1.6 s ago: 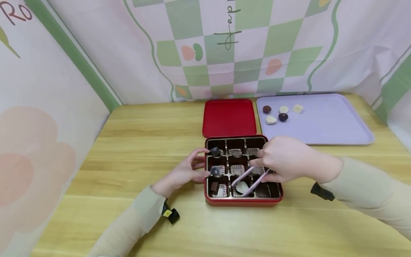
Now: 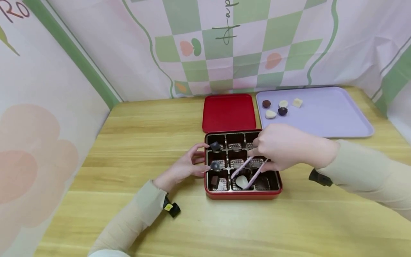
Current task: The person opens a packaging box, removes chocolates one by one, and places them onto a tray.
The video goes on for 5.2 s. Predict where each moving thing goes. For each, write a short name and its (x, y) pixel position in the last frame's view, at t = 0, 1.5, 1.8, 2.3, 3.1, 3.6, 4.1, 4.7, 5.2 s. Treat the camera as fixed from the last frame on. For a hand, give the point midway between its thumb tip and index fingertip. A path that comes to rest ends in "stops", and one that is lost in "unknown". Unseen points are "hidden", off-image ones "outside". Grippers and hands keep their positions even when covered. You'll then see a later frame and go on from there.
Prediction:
pink tongs: (250, 169) (249, 173) (246, 175) (248, 175) (258, 163) (274, 144) (294, 130) (315, 114) (318, 114)
white oval chocolate: (241, 181) (241, 181) (241, 185) (241, 186) (241, 170) (254, 145) (275, 128) (297, 110) (301, 111)
right hand: (263, 163) (265, 167) (261, 171) (265, 171) (273, 159) (291, 145) (313, 132) (332, 116) (334, 115)

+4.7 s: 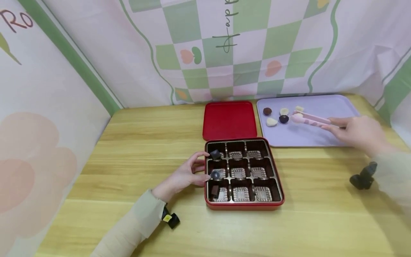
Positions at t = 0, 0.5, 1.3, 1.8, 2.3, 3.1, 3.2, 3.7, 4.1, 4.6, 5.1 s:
pink tongs: (316, 121) (319, 121) (321, 116) (307, 113) (283, 114) (239, 138) (236, 141) (232, 143) (224, 146) (223, 148) (227, 147)
right hand: (334, 123) (336, 122) (340, 120) (326, 116) (302, 118) (256, 135) (253, 138) (248, 141) (242, 145) stops

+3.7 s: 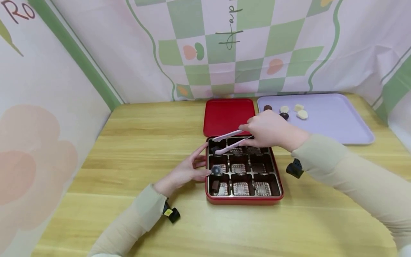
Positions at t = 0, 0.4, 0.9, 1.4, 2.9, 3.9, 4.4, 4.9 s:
pink tongs: (234, 140) (226, 143) (225, 145) (228, 144) (264, 142) (292, 129) (289, 130) (290, 123)
dark square chocolate: (215, 149) (215, 149) (214, 150) (215, 149) (244, 141) (274, 127) (271, 130) (272, 130)
right hand: (250, 138) (244, 142) (242, 144) (244, 142) (281, 143) (310, 133) (306, 132) (309, 128)

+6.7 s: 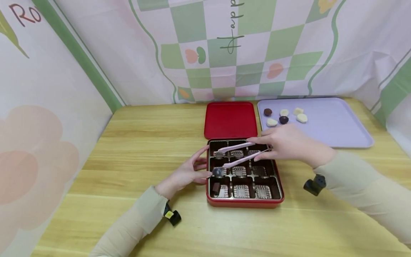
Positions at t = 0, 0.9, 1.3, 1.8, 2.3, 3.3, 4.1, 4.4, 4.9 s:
pink tongs: (243, 153) (225, 164) (225, 164) (225, 165) (226, 162) (245, 151) (271, 145) (283, 142) (297, 136)
dark round chocolate: (217, 172) (217, 172) (216, 172) (216, 172) (216, 171) (227, 155) (252, 145) (264, 141) (279, 133)
right hand: (260, 150) (240, 159) (240, 159) (240, 160) (243, 157) (261, 148) (289, 147) (300, 144) (317, 139)

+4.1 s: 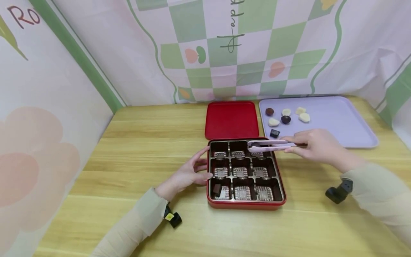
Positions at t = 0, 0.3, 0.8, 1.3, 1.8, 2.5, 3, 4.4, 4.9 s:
pink tongs: (273, 146) (285, 142) (299, 136) (310, 132) (310, 134) (312, 126) (306, 123) (249, 165) (239, 181)
dark round chocolate: (253, 146) (266, 141) (281, 133) (291, 129) (291, 131) (288, 132) stops
right hand: (291, 147) (303, 144) (320, 139) (329, 134) (327, 135) (332, 129) (327, 126) (270, 162) (255, 177)

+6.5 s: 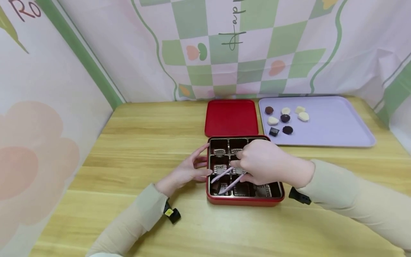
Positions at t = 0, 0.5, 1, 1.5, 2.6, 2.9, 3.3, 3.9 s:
pink tongs: (229, 179) (229, 180) (230, 180) (226, 181) (229, 179) (231, 174) (243, 163) (267, 154)
brown rectangular chocolate: (216, 186) (216, 186) (216, 186) (216, 189) (219, 187) (219, 182) (226, 169) (248, 154)
right hand: (246, 173) (247, 173) (248, 177) (243, 176) (247, 172) (248, 168) (260, 159) (286, 152)

